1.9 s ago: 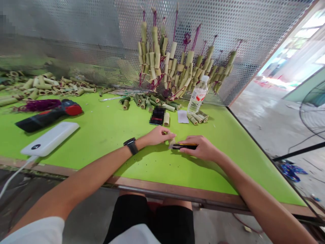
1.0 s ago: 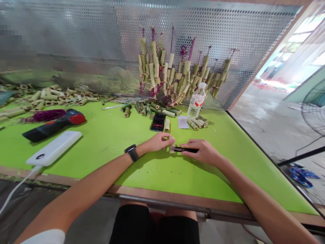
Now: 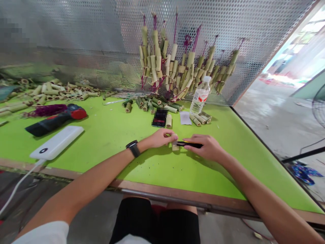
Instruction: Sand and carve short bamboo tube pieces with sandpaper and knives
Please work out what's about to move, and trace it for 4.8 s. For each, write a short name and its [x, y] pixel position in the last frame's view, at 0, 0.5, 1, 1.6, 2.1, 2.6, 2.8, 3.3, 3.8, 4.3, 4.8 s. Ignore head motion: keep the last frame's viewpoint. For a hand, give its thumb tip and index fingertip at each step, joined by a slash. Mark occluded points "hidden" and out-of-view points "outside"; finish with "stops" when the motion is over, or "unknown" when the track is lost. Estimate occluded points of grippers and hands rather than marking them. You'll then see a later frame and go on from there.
left hand: [182, 138]/[174, 142] [182, 138]/[174, 142] [180, 137]/[172, 142] [181, 136]/[169, 140] [179, 135]/[165, 139] stops

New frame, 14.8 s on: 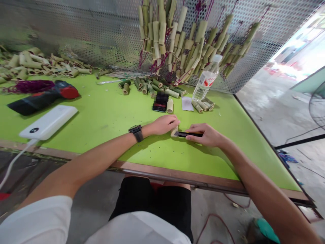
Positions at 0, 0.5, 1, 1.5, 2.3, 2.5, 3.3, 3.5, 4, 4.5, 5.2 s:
left hand: [181, 121]/[174, 127] [180, 120]/[174, 126] [180, 119]/[173, 125] [179, 119]/[173, 125] [180, 117]/[172, 125] [180, 118]/[171, 125] [181, 119]/[165, 121] [181, 119]/[170, 124] [182, 121]/[168, 124] [181, 119]/[168, 122] [180, 116]/[166, 122]
right hand: [185, 138]/[182, 136] [184, 139]/[181, 137] [185, 135]/[182, 133] [184, 134]/[181, 132] [184, 135]/[181, 133] [185, 133]/[181, 130] [184, 133]/[180, 129] [184, 133]/[181, 129] [184, 135]/[180, 131] stops

